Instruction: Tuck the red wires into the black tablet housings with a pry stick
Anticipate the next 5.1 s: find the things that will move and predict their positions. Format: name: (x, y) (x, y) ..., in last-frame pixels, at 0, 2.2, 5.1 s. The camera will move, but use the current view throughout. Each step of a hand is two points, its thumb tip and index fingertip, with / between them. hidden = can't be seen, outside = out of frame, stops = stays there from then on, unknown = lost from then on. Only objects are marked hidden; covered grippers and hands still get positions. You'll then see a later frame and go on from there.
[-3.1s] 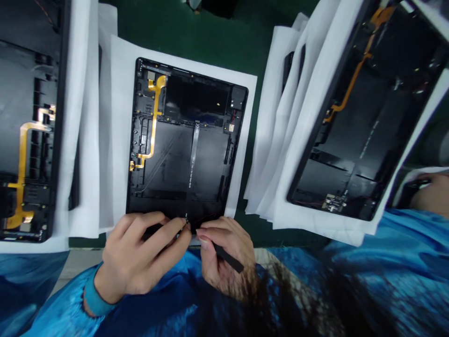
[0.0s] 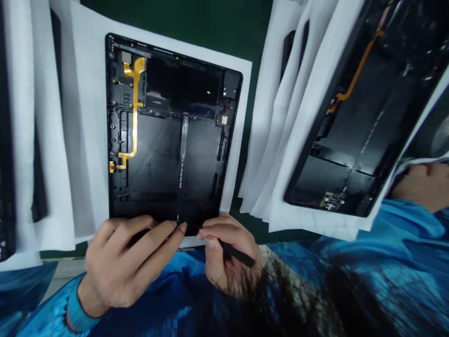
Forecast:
black pry stick: (232, 250) (248, 244) hidden
left hand: (116, 318)/(134, 261) (166, 258)/(146, 245) (180, 235)/(196, 217)
right hand: (207, 236)/(201, 233) (223, 228)/(217, 228) unknown

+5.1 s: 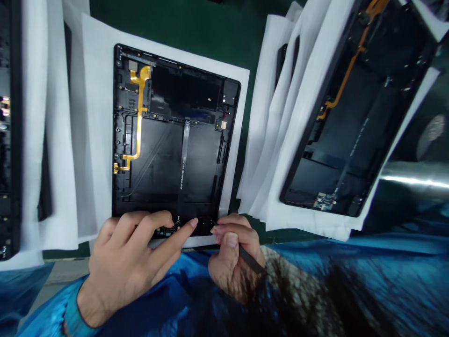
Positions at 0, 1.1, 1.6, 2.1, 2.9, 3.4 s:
black pry stick: hidden hidden hidden hidden (231, 252) (242, 247)
left hand: (181, 235)/(196, 216) (179, 229)/(193, 217) (179, 232)/(193, 216) (180, 238)/(191, 216) (160, 241)/(128, 250) (162, 249)/(143, 242)

